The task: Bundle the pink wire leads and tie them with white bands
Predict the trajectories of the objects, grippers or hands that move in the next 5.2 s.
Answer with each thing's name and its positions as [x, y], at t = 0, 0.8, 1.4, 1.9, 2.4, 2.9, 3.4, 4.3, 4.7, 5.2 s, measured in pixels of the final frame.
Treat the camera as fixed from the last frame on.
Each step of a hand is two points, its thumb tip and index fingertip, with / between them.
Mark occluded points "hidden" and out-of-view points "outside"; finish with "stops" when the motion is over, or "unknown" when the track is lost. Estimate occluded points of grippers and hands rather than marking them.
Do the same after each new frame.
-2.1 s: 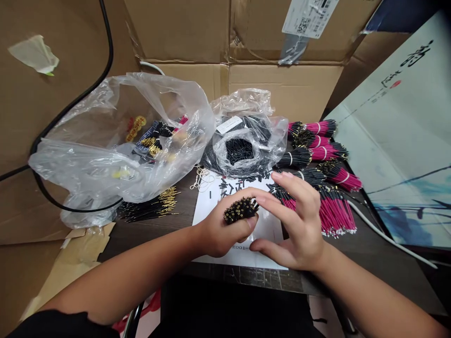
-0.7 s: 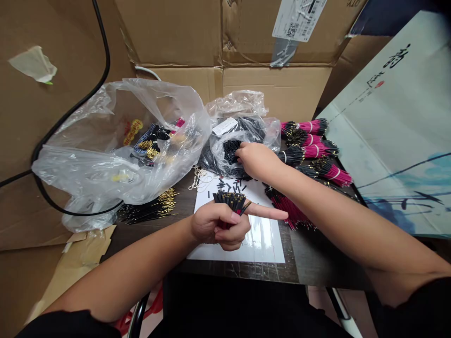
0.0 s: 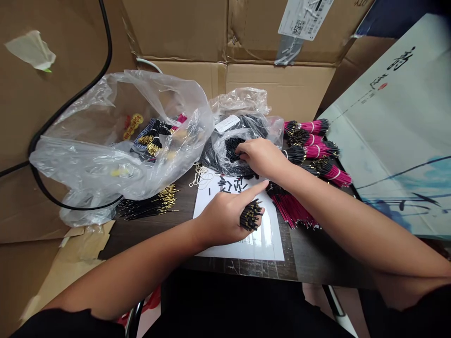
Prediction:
bunch of pink wire leads: [250, 217] [241, 210] [245, 196] [253, 194] [258, 196] [258, 197] [257, 197] [257, 196] [258, 197] [260, 199]
left hand: [258, 214]/[265, 184] [265, 211]/[252, 220] [270, 186]/[271, 212] [269, 192]/[273, 190] [262, 197]/[263, 216] [258, 198]/[257, 221] [264, 198]/[266, 219] unknown
right hand: [244, 153]/[239, 155] [278, 234]/[279, 206] [249, 219]/[243, 190] unknown

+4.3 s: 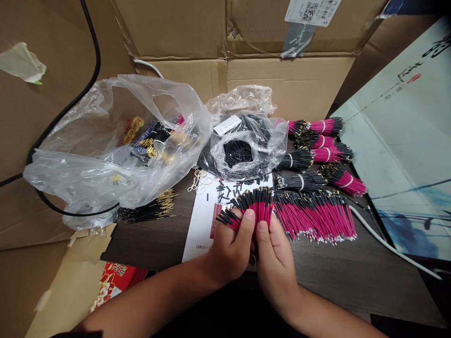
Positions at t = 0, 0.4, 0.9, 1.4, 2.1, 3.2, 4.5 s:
bunch of pink wire leads: [254, 209] [254, 210] [257, 212] [259, 211] [257, 210] [259, 212] [265, 213]
right hand: [260, 223]/[247, 206] [260, 224]/[252, 209] [261, 223]/[254, 206] [262, 222]/[254, 207] [259, 220]/[252, 204] [264, 218]/[255, 208] [267, 218]/[264, 227]

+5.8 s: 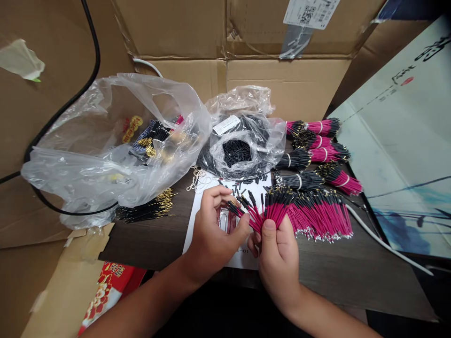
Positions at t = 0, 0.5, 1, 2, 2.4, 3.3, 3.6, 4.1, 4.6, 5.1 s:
bunch of pink wire leads: [264, 213] [267, 218] [267, 219] [259, 210] [258, 211] [255, 211] [254, 212] stops
left hand: [243, 215]/[232, 194] [241, 217]/[239, 201] [241, 216]/[240, 201] [239, 218]/[235, 194] [245, 227]/[239, 218] [234, 221]/[232, 222] [232, 219]/[226, 213] [228, 217]/[218, 196] [225, 218]/[219, 195] [221, 218]/[218, 199]
right hand: [267, 220]/[265, 229] [264, 232]/[262, 220] [265, 229]/[262, 222] [264, 213]/[258, 216] [262, 215]/[255, 216] [259, 216]/[252, 218] [257, 217]/[250, 214] stops

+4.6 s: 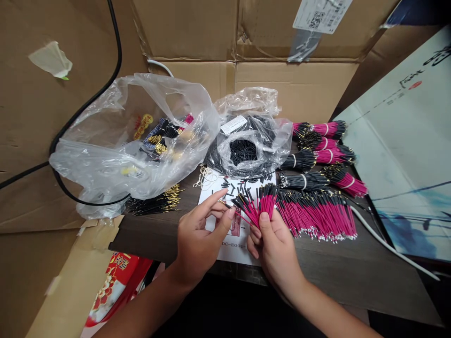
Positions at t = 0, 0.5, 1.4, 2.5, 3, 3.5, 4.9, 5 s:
bunch of pink wire leads: [259, 207] [257, 209] [379, 221] [349, 211] [353, 213] [368, 216] [389, 202] [376, 200]
left hand: [231, 213]/[227, 191] [228, 213]/[225, 194] [291, 199]/[291, 194] [329, 210]/[324, 193] [321, 201]/[312, 195] [299, 196]/[295, 194] [309, 242]/[309, 237] [312, 250]/[314, 244]
right hand: [262, 210]/[254, 211] [260, 212]/[253, 212] [377, 223]/[368, 229] [349, 217]/[335, 218] [356, 219]/[343, 222] [364, 220]/[354, 225] [379, 209]/[369, 214] [371, 208]/[361, 214]

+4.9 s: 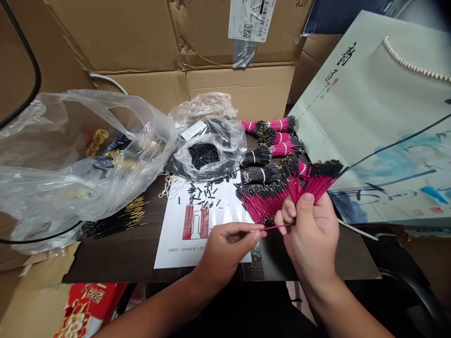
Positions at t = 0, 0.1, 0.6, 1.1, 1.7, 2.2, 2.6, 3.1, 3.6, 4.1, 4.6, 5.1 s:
bunch of pink wire leads: [310, 185] [301, 185] [300, 182] [312, 178] [335, 185] [337, 193] [352, 194] [300, 206] [280, 206] [274, 204] stops
single pink wire lead: [268, 228] [269, 232] [267, 230] [266, 234] [277, 235] [278, 241] hidden hidden hidden hidden hidden hidden
left hand: [260, 233]/[263, 228] [265, 240]/[268, 234] [263, 237]/[271, 233] [266, 242]/[270, 222] [268, 237]/[274, 245] [273, 245]/[273, 258] [253, 207]/[254, 210] [249, 191]/[246, 182] [251, 202]/[239, 191] [266, 209]/[261, 200] [265, 206]/[263, 198] [264, 204]/[264, 192]
right hand: [304, 193]/[299, 198] [297, 193]/[293, 199] [295, 191]/[287, 193] [314, 181]/[307, 201] [329, 191]/[322, 209] [329, 201]/[327, 221] [340, 199]/[338, 213] [299, 213]/[293, 220] [281, 212]/[280, 225] [275, 211]/[273, 220] stops

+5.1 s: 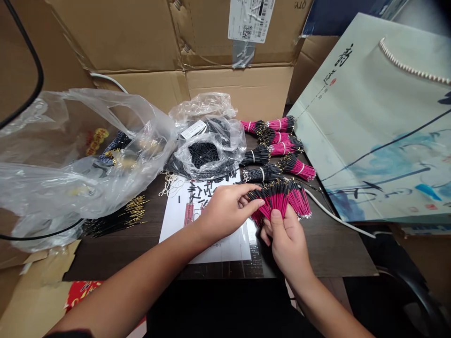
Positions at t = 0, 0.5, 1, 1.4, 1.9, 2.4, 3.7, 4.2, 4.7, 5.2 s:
bunch of pink wire leads: [273, 202] [274, 202] [275, 203] [275, 202] [275, 204] [274, 204] [273, 203] [273, 205] [303, 205] [310, 205]
left hand: [263, 202]/[263, 190] [261, 204]/[255, 186] [260, 206]/[253, 189] [256, 202]/[255, 190] [256, 203]/[255, 190] [260, 204]/[258, 187] [260, 201]/[259, 184] [264, 198]/[265, 200] [265, 192]/[264, 196] [264, 192]/[265, 191]

